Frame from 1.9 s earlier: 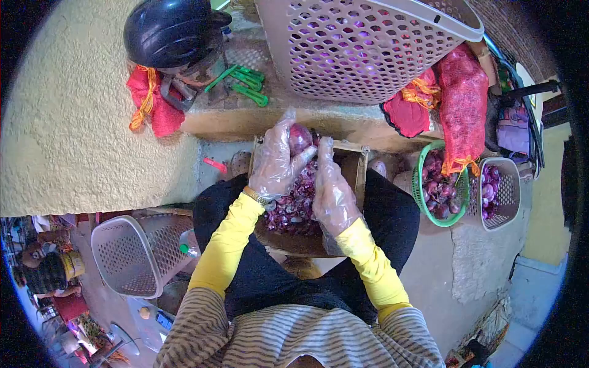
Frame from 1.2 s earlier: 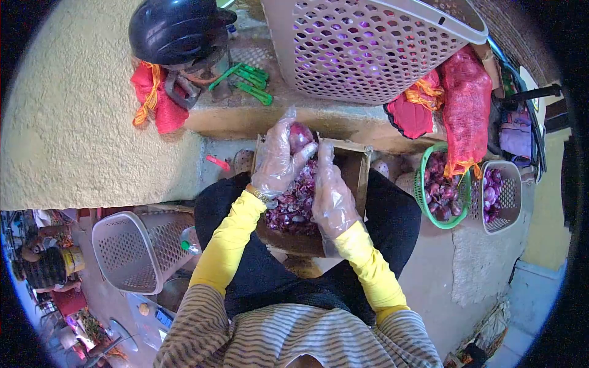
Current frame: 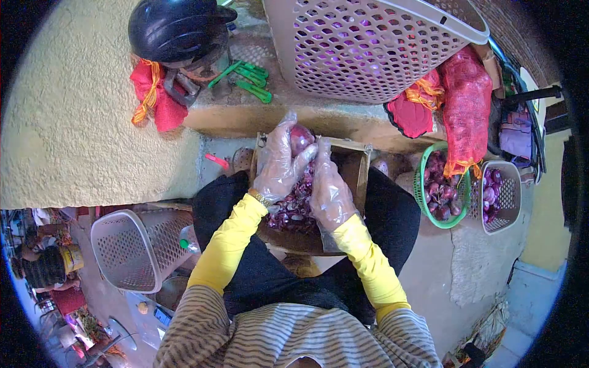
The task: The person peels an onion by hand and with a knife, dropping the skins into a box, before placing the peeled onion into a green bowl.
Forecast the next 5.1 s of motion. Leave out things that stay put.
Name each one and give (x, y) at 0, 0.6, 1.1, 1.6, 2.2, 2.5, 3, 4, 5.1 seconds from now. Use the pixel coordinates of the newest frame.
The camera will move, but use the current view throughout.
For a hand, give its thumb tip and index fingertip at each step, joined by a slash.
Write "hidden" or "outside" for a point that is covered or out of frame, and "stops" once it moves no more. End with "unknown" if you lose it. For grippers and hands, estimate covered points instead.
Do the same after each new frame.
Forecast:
red onion: (300, 141) (284, 129) (290, 133) (298, 130) (299, 140) (294, 140) (295, 134) (298, 135) (297, 130)
pink-handled knife: (318, 150) (316, 159) (337, 124) (324, 134) (320, 139) (328, 133) (328, 128) (328, 136) (318, 141)
left hand: (308, 148)/(292, 119) (296, 132)/(285, 114) (277, 115)/(299, 122) (283, 114)/(304, 117) (285, 124)/(301, 128) (283, 126)/(295, 124) (279, 110)/(300, 119) (285, 108)/(311, 120) (276, 108)/(305, 114)
right hand: (320, 178)/(327, 139) (319, 182)/(324, 150) (338, 138)/(335, 118) (326, 140)/(324, 126) (323, 150)/(326, 136) (330, 143)/(330, 131) (304, 143)/(327, 133) (309, 140)/(327, 143) (297, 147)/(317, 154)

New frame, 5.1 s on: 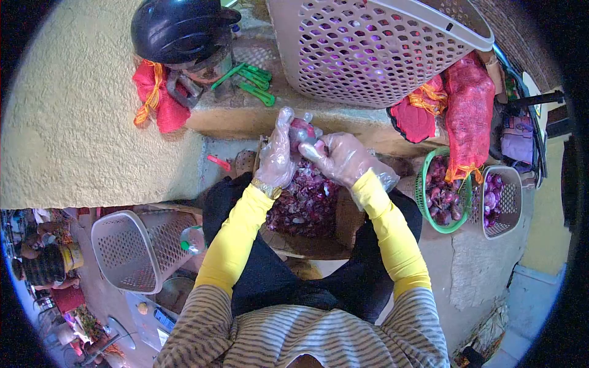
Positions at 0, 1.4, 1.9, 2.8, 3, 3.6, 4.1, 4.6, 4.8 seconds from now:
pink-handled knife: (321, 145) (324, 138) (334, 133) (324, 148) (331, 136) (327, 141) stops
left hand: (280, 112)/(309, 118) (287, 116)/(301, 107) (288, 113)/(310, 109) (281, 113)/(306, 111) (282, 114)/(307, 113) (283, 117)/(315, 127) (280, 116)/(308, 124) (288, 120)/(306, 114) (289, 121)/(305, 116)
right hand: (300, 151)/(321, 158) (308, 137)/(321, 151) (308, 146)/(334, 143) (301, 159)/(324, 155) (307, 155)/(330, 143) (304, 158)/(331, 149) (303, 156)/(329, 146) (303, 153)/(332, 145) (302, 149)/(328, 148)

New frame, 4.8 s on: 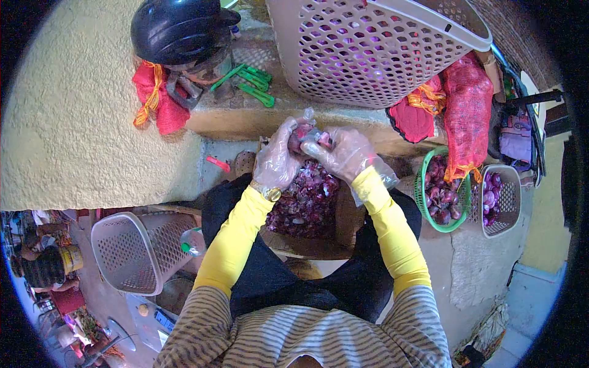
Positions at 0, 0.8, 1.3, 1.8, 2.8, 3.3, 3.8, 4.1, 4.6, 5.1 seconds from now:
red onion: (302, 137) (289, 131) (285, 128) (303, 139) (304, 140) (303, 138) (296, 138) (305, 145) stops
pink-handled knife: (325, 139) (315, 173) (316, 164) (328, 137) (327, 137) (326, 139) (320, 162) (325, 141) (323, 144) (321, 152)
left hand: (289, 122)/(305, 117) (267, 113)/(289, 112) (265, 114)/(279, 107) (282, 118)/(310, 126) (283, 116)/(305, 126) (283, 116)/(307, 127) (275, 115)/(300, 121) (291, 118)/(310, 126) (285, 118)/(304, 128) (286, 118)/(304, 133)
right hand: (303, 149)/(328, 149) (299, 192)/(321, 178) (300, 189)/(321, 169) (306, 154)/(335, 143) (303, 157)/(332, 145) (303, 152)/(328, 151) (302, 182)/(323, 164) (302, 164)/(328, 143) (301, 162)/(326, 149) (300, 169)/(324, 157)

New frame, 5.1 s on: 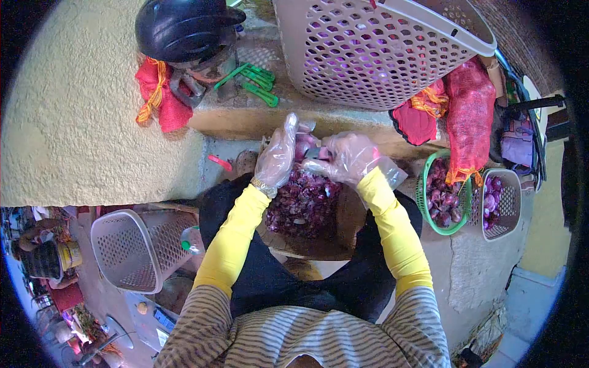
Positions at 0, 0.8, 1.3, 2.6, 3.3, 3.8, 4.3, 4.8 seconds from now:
red onion: (305, 145) (305, 148) (297, 142) (296, 136) (306, 139) stops
pink-handled knife: (325, 153) (325, 149) (321, 163) (321, 162) (333, 135) (323, 154) (331, 138) (326, 146)
left hand: (291, 118)/(309, 133) (292, 118)/(309, 134) (280, 114)/(306, 128) (280, 120)/(302, 122) (290, 119)/(307, 124) (286, 118)/(311, 121) (286, 114)/(314, 124) (285, 120)/(307, 123)
right hand: (304, 169)/(328, 158) (305, 158)/(328, 156) (304, 175)/(327, 165) (305, 178)/(323, 163) (308, 152)/(336, 141) (305, 162)/(326, 157) (309, 158)/(339, 141) (305, 156)/(328, 154)

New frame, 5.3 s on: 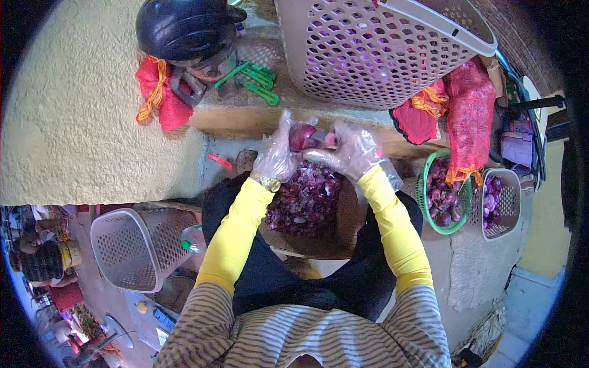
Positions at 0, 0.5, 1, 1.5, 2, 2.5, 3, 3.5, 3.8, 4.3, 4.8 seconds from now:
pink-handled knife: (331, 140) (330, 135) (329, 142) (334, 135) (330, 138) (329, 145) (337, 134) (330, 142) (323, 159) (337, 132) (325, 148)
left hand: (287, 116)/(309, 120) (288, 114)/(315, 124) (286, 115)/(315, 122) (283, 115)/(312, 120) (288, 114)/(316, 120) (288, 114)/(316, 126) (304, 120)/(318, 120) (318, 156)/(298, 110) (310, 150)/(286, 104) (309, 132)/(304, 118) (287, 114)/(313, 125)
right hand: (306, 159)/(334, 146) (308, 153)/(334, 145) (308, 149)/(331, 151) (310, 155)/(339, 145) (308, 149)/(334, 148) (306, 163)/(330, 152) (313, 151)/(341, 141) (311, 149)/(332, 151) (306, 171)/(327, 160) (315, 144)/(342, 138) (308, 154)/(330, 152)

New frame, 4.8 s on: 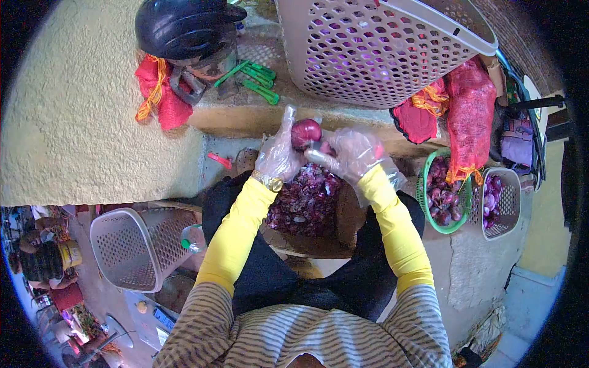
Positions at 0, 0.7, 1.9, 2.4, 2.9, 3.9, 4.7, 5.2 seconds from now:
red onion: (306, 134) (284, 124) (314, 136) (313, 138) (300, 133) (310, 140) (317, 143) (288, 123)
pink-handled knife: (326, 147) (336, 148) (339, 136) (333, 146) (323, 163) (340, 138) (340, 142) (347, 151)
left hand: (287, 113)/(313, 124) (262, 104)/(283, 108) (299, 114)/(317, 121) (302, 119)/(318, 125) (305, 129)/(298, 111) (300, 114)/(320, 124) (309, 115)/(330, 130) (286, 112)/(281, 102)
right hand: (309, 153)/(331, 151) (331, 154)/(333, 153) (314, 152)/(335, 138) (314, 153)/(329, 152) (310, 177)/(326, 170) (318, 159)/(342, 145) (317, 165)/(340, 146) (345, 128)/(335, 131)

